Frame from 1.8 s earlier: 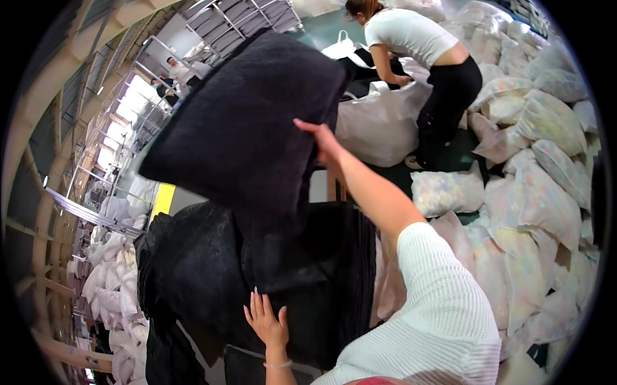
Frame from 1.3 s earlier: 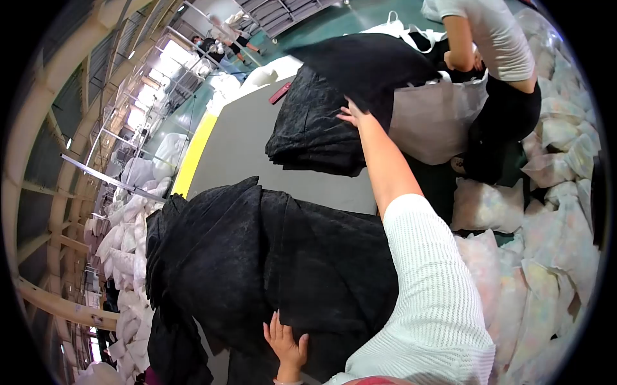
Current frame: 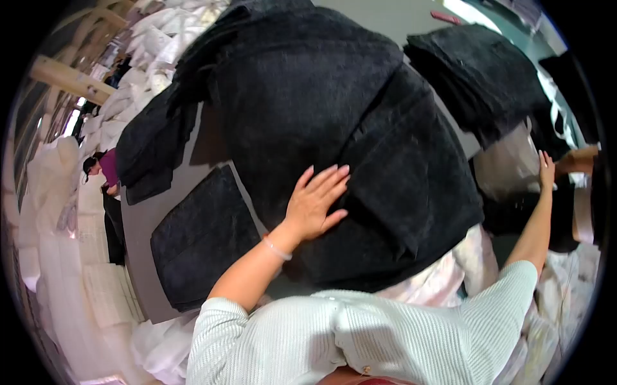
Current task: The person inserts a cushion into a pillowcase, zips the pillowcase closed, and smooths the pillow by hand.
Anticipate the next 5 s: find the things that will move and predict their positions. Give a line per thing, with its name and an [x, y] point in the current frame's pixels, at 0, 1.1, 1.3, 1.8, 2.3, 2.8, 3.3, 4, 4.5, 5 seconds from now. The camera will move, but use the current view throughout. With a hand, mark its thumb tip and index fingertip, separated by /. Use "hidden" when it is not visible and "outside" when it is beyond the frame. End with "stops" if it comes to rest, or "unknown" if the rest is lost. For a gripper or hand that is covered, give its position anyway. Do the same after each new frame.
white cushion insert with pastel filling: hidden [424, 297] [421, 296] [444, 354] [205, 272] [216, 268] [219, 269] [202, 269] [179, 244] [196, 224]
left hand: [343, 211]/[342, 184] [290, 194]/[285, 170] [283, 186]/[279, 163] [192, 320]/[185, 307] [146, 303]/[144, 286] [178, 288]/[166, 275] [174, 278]/[161, 267] [139, 282]/[134, 275] [141, 258]/[139, 250] [225, 226]/[217, 208]
right hand: [537, 152]/[541, 147] [410, 303]/[409, 306] [411, 318]/[412, 319] outside [201, 322]/[201, 317] [193, 291]/[185, 275] [194, 279]/[183, 267] [186, 273]/[198, 255] [268, 281]/[271, 272] [260, 279]/[259, 271]

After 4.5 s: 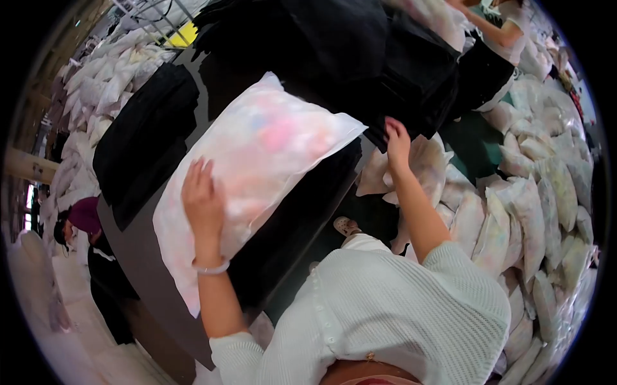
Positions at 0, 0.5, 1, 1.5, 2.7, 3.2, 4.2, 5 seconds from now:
white cushion insert with pastel filling: [246, 173] [250, 160] [268, 144] [266, 152] [237, 179] [224, 213] [229, 204] [227, 201]
left hand: [211, 180]/[211, 161] [299, 130]/[288, 110] [286, 123]/[284, 113] [275, 122]/[276, 117] [308, 142]/[289, 119] [239, 226]/[211, 225] [197, 209]/[179, 198] [217, 210]/[191, 199]
right hand: [388, 124]/[385, 117] [361, 161]/[354, 157] [348, 149]/[342, 145] [347, 142]/[339, 141] [324, 146]/[321, 125] [259, 171]/[237, 157] [220, 179]/[209, 161] [238, 196]/[218, 172]

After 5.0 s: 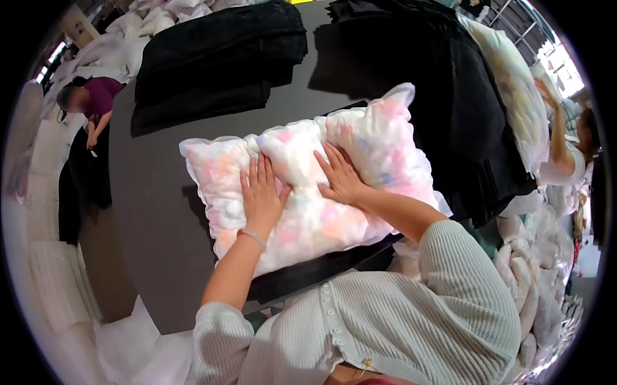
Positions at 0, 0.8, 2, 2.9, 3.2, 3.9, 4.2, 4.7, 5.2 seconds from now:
white cushion insert with pastel filling: [308, 188] [310, 185] [334, 205] [399, 236] [326, 233] [334, 223] [327, 222] [344, 218] [327, 215]
black zippered pillowcase: [323, 268] [323, 268] [323, 268] [283, 225] [252, 233] [386, 171] [395, 166] [393, 159] [415, 133]
left hand: [290, 189]/[268, 160] [316, 172]/[297, 140] [332, 243]/[313, 212] [276, 168]/[274, 167] [266, 150]/[263, 148] [281, 131]/[284, 128] [303, 142]/[309, 130] [338, 102]/[327, 105] [375, 128]/[360, 129]
right hand: [319, 188]/[316, 152] [353, 151]/[349, 126] [331, 176]/[331, 163] [450, 219]/[445, 209] [333, 215]/[340, 212] [321, 192]/[330, 192] [328, 190]/[339, 186] [340, 180]/[368, 151] [376, 141]/[379, 140]

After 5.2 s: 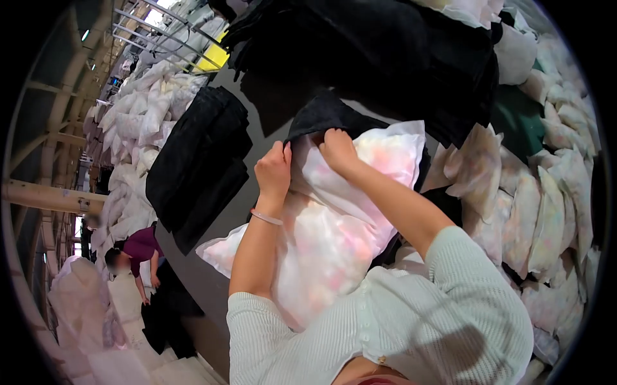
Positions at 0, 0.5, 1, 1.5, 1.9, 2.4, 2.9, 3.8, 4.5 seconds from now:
white cushion insert with pastel filling: [328, 226] [326, 226] [330, 222] [313, 239] [314, 233] [310, 254] [310, 252] [322, 244] [341, 215]
black zippered pillowcase: [328, 116] [306, 151] [293, 157] [290, 163] [276, 183] [287, 265] [265, 202] [278, 222] [288, 179]
left hand: [292, 146]/[283, 156] [323, 171]/[313, 178] [325, 168]/[317, 172] [221, 255]/[210, 251] [267, 256]/[238, 256] [254, 264]/[244, 254] [245, 251]/[241, 249] [276, 265]/[268, 272] [273, 254]/[263, 256]
right hand: [319, 144]/[324, 139] [304, 140]/[302, 121] [295, 135]/[294, 121] [309, 143]/[303, 133] [308, 197]/[301, 190] [254, 243]/[230, 230] [284, 269]/[262, 258] [272, 271]/[266, 265] [408, 123]/[414, 108]

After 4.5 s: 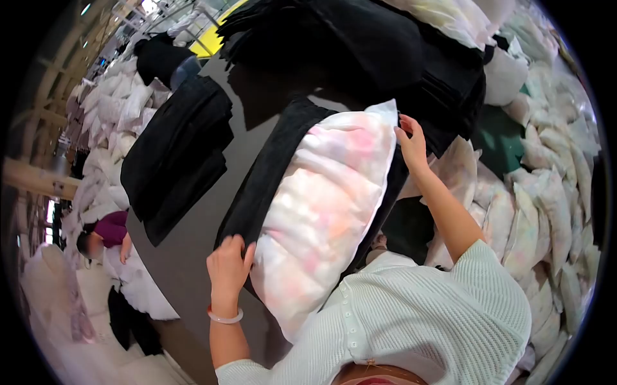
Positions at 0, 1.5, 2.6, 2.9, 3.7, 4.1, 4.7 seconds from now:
white cushion insert with pastel filling: [323, 212] [287, 200] [302, 219] [283, 219] [244, 229] [280, 231] [229, 287]
black zippered pillowcase: [270, 173] [342, 194] [340, 157] [349, 206] [341, 212] [330, 241] [305, 270]
left hand: [252, 248]/[242, 249] [300, 155]/[310, 145] [321, 183]/[319, 163] [337, 293]/[328, 279] [307, 225]/[295, 223] [292, 286]/[270, 274] [270, 302]/[264, 303]
right hand: [394, 129]/[401, 116] [335, 166]/[333, 161] [347, 179]/[348, 174] [334, 171]/[335, 167] [274, 199]/[271, 196] [320, 212]/[312, 208] [265, 287]/[240, 303]

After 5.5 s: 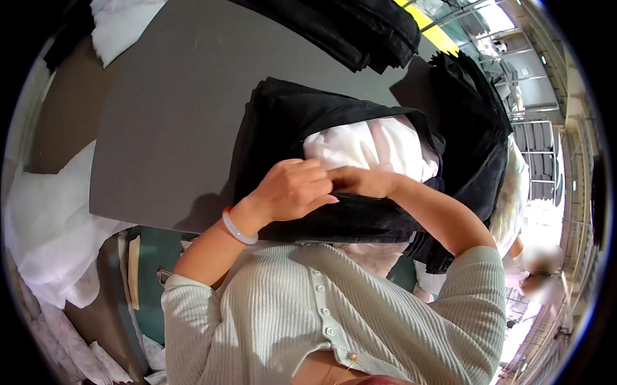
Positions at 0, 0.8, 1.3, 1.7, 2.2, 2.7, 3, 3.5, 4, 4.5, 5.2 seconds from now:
white cushion insert with pastel filling: [366, 149] [357, 154] [370, 175] [385, 163] [329, 155] [328, 143] [330, 142] [326, 136] [364, 161] [370, 171] [313, 121]
black zippered pillowcase: [323, 164] [314, 180] [348, 159] [336, 175] [303, 192] [287, 177] [286, 174] [280, 172] [311, 170] [338, 176] [318, 165]
left hand: [334, 203]/[319, 192] [334, 166]/[319, 160] [359, 194]/[346, 188] [352, 145]/[336, 144] [228, 191]/[221, 188] [291, 188]/[273, 195] [296, 201]/[275, 209] [301, 189]/[287, 200] [292, 162]/[278, 175] [337, 150]/[335, 143] [275, 91]/[272, 86]
right hand: [344, 196]/[324, 183] [314, 196]/[301, 188] [333, 201]/[319, 189] [344, 177]/[331, 163] [324, 202]/[298, 195] [294, 174]/[282, 176] [297, 183]/[286, 177] [284, 191]/[270, 184] [322, 153]/[303, 142] [341, 108]/[343, 102] [319, 141]/[331, 126]

